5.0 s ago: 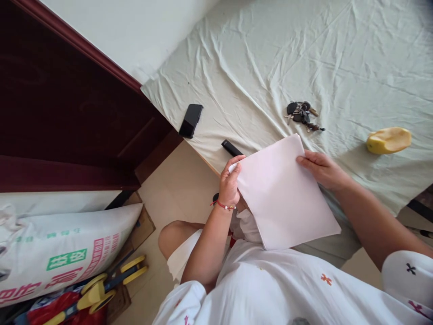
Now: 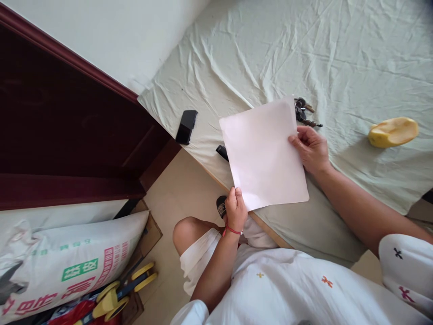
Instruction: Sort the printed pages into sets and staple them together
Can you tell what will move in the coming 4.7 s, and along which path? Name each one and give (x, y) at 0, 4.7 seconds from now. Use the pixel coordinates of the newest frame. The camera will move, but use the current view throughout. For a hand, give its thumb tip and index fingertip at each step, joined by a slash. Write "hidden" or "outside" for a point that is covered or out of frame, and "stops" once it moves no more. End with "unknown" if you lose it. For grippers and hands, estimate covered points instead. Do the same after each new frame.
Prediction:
right hand: (287, 138)/(291, 135) (277, 171)/(283, 150)

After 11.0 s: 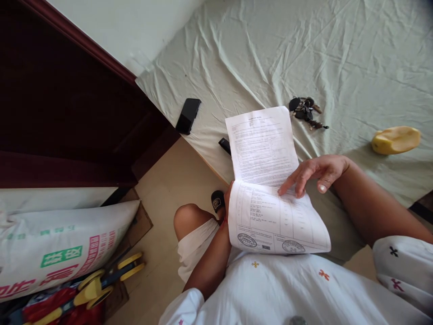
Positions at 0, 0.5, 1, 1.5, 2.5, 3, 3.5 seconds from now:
stack of white printed pages: (271, 181) (270, 178) (268, 169) stops
right hand: (324, 194)/(300, 199) (298, 160)/(288, 164) (290, 133)/(291, 132) (290, 136)/(294, 137) (289, 135)/(296, 135) (312, 152)/(310, 146) (312, 148)/(311, 149)

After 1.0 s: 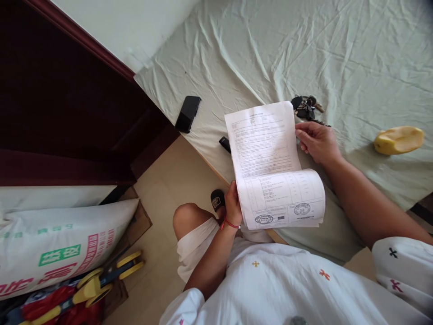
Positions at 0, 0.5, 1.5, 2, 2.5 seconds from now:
right hand: (292, 131)/(293, 131) (292, 135)/(296, 136) (291, 134)/(298, 134) (314, 152)/(313, 145) (315, 148)/(313, 148)

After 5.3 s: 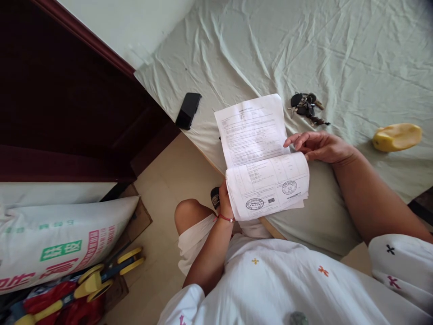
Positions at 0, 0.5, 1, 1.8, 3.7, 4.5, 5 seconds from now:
stack of white printed pages: (259, 157) (267, 157) (274, 163) (270, 155) (256, 158) (257, 157) (267, 162)
right hand: (304, 159)/(298, 150) (306, 143)/(300, 144) (309, 133)/(303, 133) (295, 130)/(304, 120) (294, 219)/(275, 185) (304, 196)/(291, 173) (326, 114)/(309, 88)

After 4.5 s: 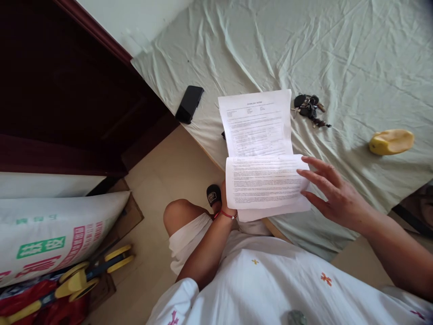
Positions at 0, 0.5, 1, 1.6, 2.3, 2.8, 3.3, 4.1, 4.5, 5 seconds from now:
stack of white printed pages: (262, 154) (271, 160) (266, 150) (274, 167) (279, 168) (284, 172) (273, 185) (279, 196) (281, 196) (281, 192)
right hand: (305, 194)/(297, 171) (334, 115)/(318, 89) (325, 138)/(330, 130) (312, 162)/(300, 150) (310, 151)/(309, 161) (301, 163)/(300, 161) (299, 148)/(299, 131) (275, 148)/(269, 157) (279, 146)/(274, 151) (300, 159)/(293, 162)

